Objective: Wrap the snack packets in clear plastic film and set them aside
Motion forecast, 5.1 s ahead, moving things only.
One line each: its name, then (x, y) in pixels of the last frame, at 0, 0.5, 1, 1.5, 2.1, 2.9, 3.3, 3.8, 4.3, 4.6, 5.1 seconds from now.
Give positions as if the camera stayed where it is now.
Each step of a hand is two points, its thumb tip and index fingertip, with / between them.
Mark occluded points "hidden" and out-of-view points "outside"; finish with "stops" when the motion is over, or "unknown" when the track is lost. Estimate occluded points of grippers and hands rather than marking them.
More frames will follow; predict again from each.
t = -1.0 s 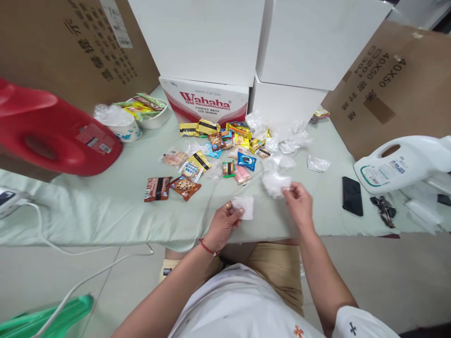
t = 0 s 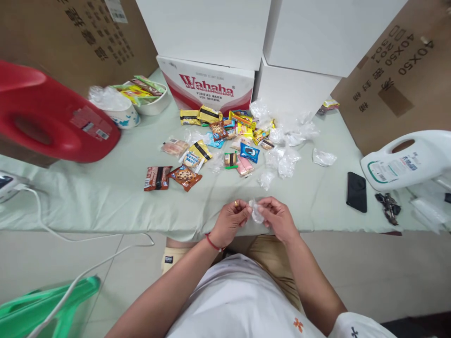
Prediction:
clear plastic film sheet: (256, 212) (261, 200) (267, 195) (263, 210) (263, 212) (261, 210) (263, 209) (265, 196) (262, 202) (261, 207) (252, 196)
left hand: (254, 207)/(247, 211) (235, 201)/(230, 200) (267, 208)/(265, 211) (268, 206)/(263, 210) (259, 204)/(253, 212) (259, 210)/(257, 218) (250, 198)/(256, 202) (256, 199)/(252, 201) (247, 203)/(243, 194) (247, 188)/(242, 203) (234, 188)/(239, 204)
right hand: (259, 208)/(260, 204) (282, 199)/(283, 199) (272, 206)/(270, 202) (268, 209)/(270, 212) (274, 201)/(273, 204) (269, 206)/(265, 204) (276, 213)/(268, 211) (280, 212)/(277, 203) (278, 199)/(276, 200) (279, 203)/(276, 204) (253, 224)/(258, 209)

